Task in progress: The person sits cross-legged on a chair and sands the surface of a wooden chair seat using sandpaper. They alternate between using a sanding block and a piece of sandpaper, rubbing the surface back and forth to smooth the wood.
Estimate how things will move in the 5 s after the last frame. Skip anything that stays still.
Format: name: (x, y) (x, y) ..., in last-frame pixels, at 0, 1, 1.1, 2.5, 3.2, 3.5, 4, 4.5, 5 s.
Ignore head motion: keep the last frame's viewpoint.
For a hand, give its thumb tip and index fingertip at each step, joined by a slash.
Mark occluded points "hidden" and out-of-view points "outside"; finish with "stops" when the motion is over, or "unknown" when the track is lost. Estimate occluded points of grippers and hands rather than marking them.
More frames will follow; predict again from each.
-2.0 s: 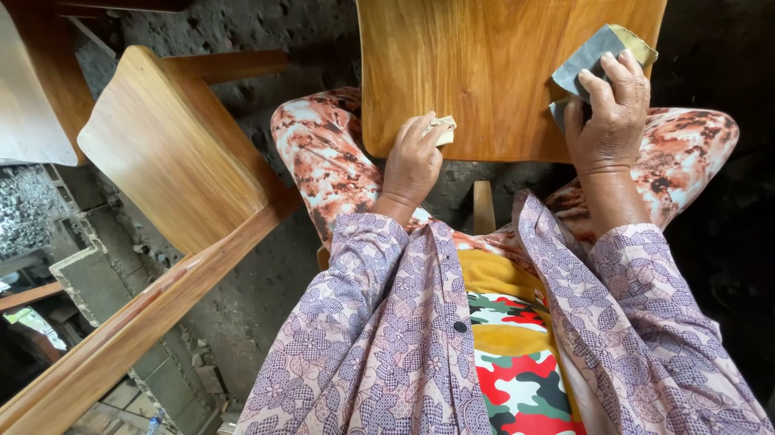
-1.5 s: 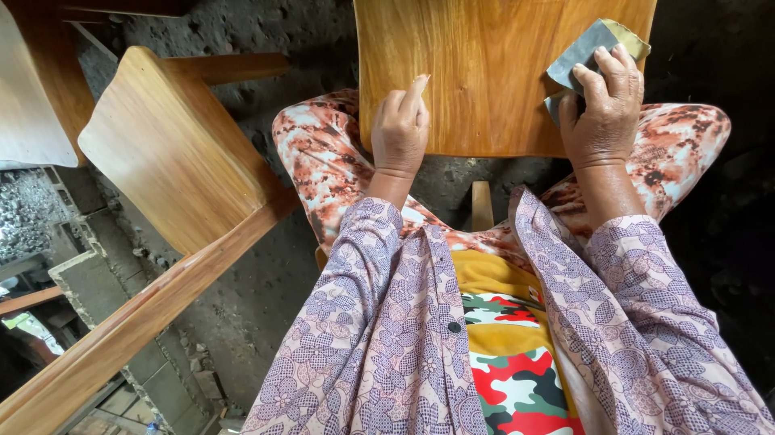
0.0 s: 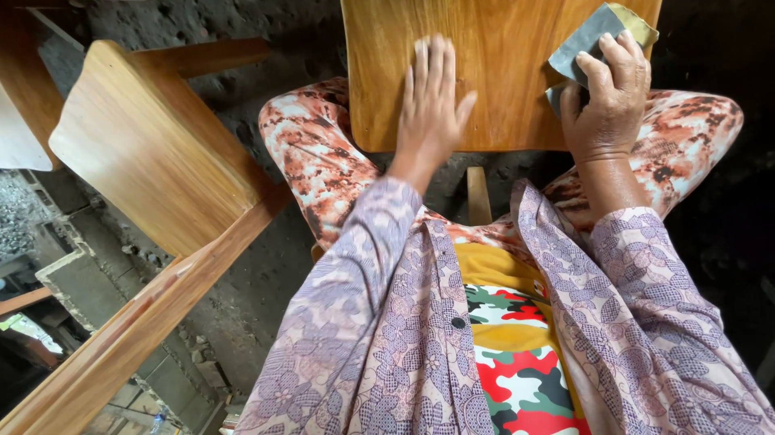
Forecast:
small cream sandpaper piece: (426, 43) (431, 7) (421, 73) hidden outside (464, 5) (460, 22) (446, 104) hidden
left hand: (475, 91)/(446, 44) (482, 64)/(447, 11) (473, 129)/(442, 74) (523, 21)/outside (520, 58)/outside (529, 38)/outside (506, 84)/(488, 24) (489, 165)/(468, 108) (514, 18)/outside

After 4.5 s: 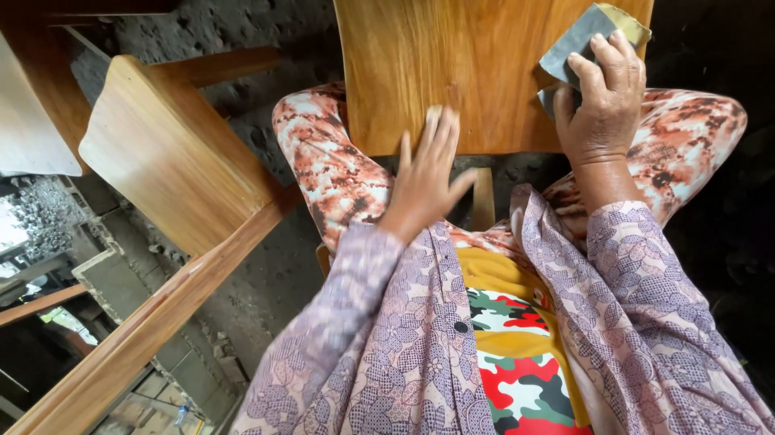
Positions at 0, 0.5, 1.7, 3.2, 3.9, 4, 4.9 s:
small cream sandpaper piece: (435, 114) hidden (447, 116) hidden hidden hidden (412, 46)
left hand: (478, 173)/(457, 117) (499, 29)/outside (495, 175)/(468, 118) (551, 44)/outside (508, 57)/outside (511, 46)/outside (480, 97)/(435, 41)

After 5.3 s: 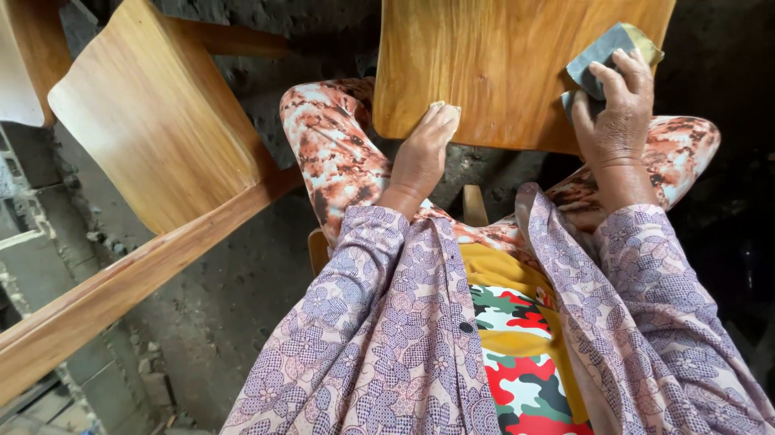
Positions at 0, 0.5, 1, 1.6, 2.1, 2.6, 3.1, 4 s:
small cream sandpaper piece: (448, 118) (425, 124) (422, 119) (425, 115) (451, 125) (470, 136) stops
left hand: (439, 134)/(459, 111) (418, 119)/(421, 118) (404, 113)/(417, 104) (405, 107)/(418, 102) (434, 111)/(444, 112) (453, 121)/(463, 125) (465, 124)/(469, 123) (454, 113)/(471, 132)
right hand: (583, 91)/(593, 68) (495, 161)/(498, 123) (451, 120)/(472, 71) (443, 121)/(462, 75) (475, 139)/(484, 111) (487, 138)/(489, 143) (487, 137)/(488, 146) (472, 141)/(476, 123)

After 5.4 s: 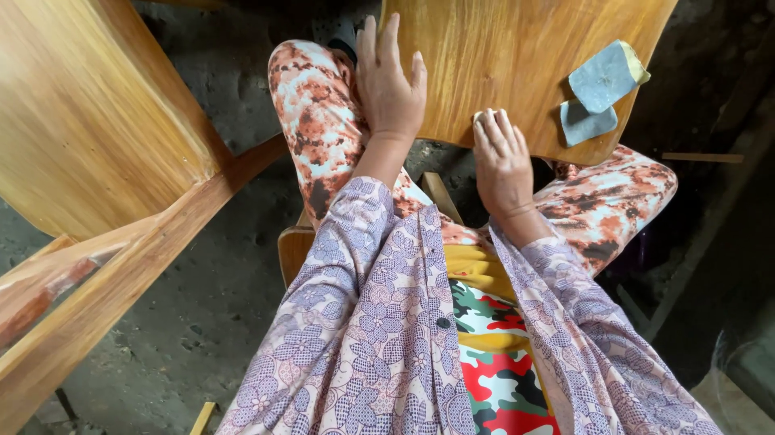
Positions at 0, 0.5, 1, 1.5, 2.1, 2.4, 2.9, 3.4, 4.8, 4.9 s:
small cream sandpaper piece: (482, 118) (504, 16) (499, 34) (485, 103) (463, 52) (447, 67) (452, 75) outside outside outside
left hand: (414, 52)/(393, 16) (417, 56)/(393, 19) (418, 50)/(394, 13) (420, 51)/(392, 15) (425, 49)/(391, 12) (427, 51)/(392, 14) (426, 51)/(391, 15) (431, 52)/(392, 15) stops
right hand: (477, 144)/(475, 121) (499, 48)/(503, 15) (487, 77)/(497, 36) (456, 143)/(482, 99) (436, 105)/(461, 52) (430, 109)/(448, 62) (429, 128)/(450, 77) (436, 52)/outside (436, 31)/outside (435, 37)/outside

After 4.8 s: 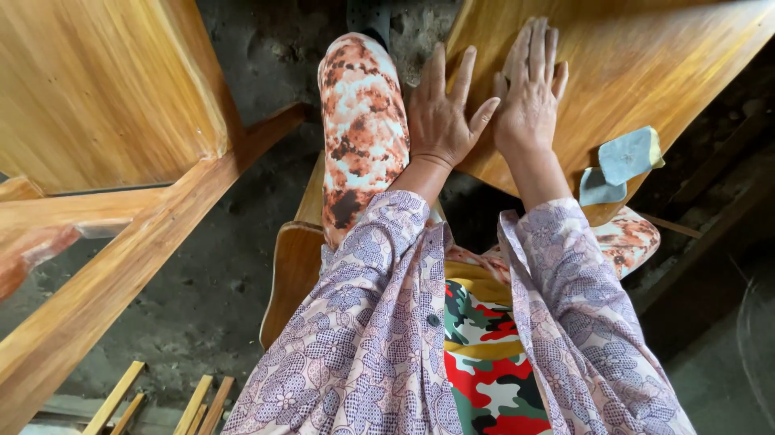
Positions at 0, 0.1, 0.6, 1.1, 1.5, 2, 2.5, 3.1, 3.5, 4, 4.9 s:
small cream sandpaper piece: (527, 30) (527, 33) (529, 96) (528, 146) (591, 57) (530, 153) (567, 86) (559, 78) (550, 128) (536, 179) (515, 155)
left hand: (497, 98)/(470, 49) (498, 96)/(471, 49) (498, 95)/(471, 45) (499, 94)/(472, 47) (498, 94)/(472, 47) (498, 95)/(472, 48) (499, 88)/(472, 42) (498, 89)/(472, 42) (512, 103)/(499, 54) (524, 170)/(528, 144) (502, 156)/(522, 145)
right hand: (502, 73)/(527, 26) (501, 79)/(526, 30) (489, 133)/(533, 92) (488, 179)/(530, 143) (546, 84)/(601, 45) (488, 185)/(530, 150) (518, 122)/(569, 81) (521, 103)/(568, 63) (540, 150)/(544, 127) (557, 182)/(557, 174) (646, 218)/(656, 213)

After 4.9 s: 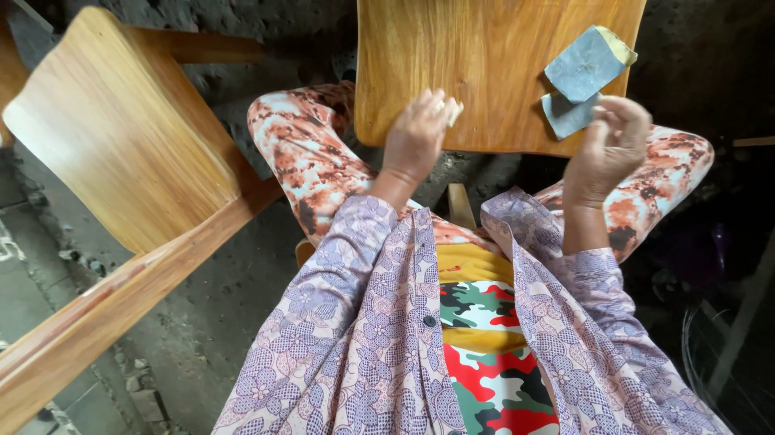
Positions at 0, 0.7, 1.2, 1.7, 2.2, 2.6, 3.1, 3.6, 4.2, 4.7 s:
small cream sandpaper piece: (451, 111) (473, 100) (453, 73) (406, 105) (405, 110) (366, 86) (359, 69) (371, 64) (403, 94) hidden
larger gray sandpaper with yellow backing: (589, 63) (589, 63) (591, 59) (523, 83) (469, 87) (468, 92) (484, 17) (469, 113) (470, 122) (440, 119)
left hand: (440, 118)/(452, 99) (461, 108)/(481, 92) (465, 90)/(473, 71) (386, 100)/(393, 93) (383, 95)/(389, 99) (345, 83)/(360, 79) (343, 70)/(360, 75) (357, 63)/(367, 58) (386, 80)/(394, 77) (437, 102)/(429, 95)
right hand: (603, 117)/(601, 105) (645, 100)/(659, 80) (575, 95)/(596, 52) (513, 108)/(515, 76) (454, 108)/(449, 82) (448, 109)/(442, 84) (463, 35)/(458, 12) (451, 129)/(442, 108) (481, 99)/(479, 103) (488, 115)/(503, 97)

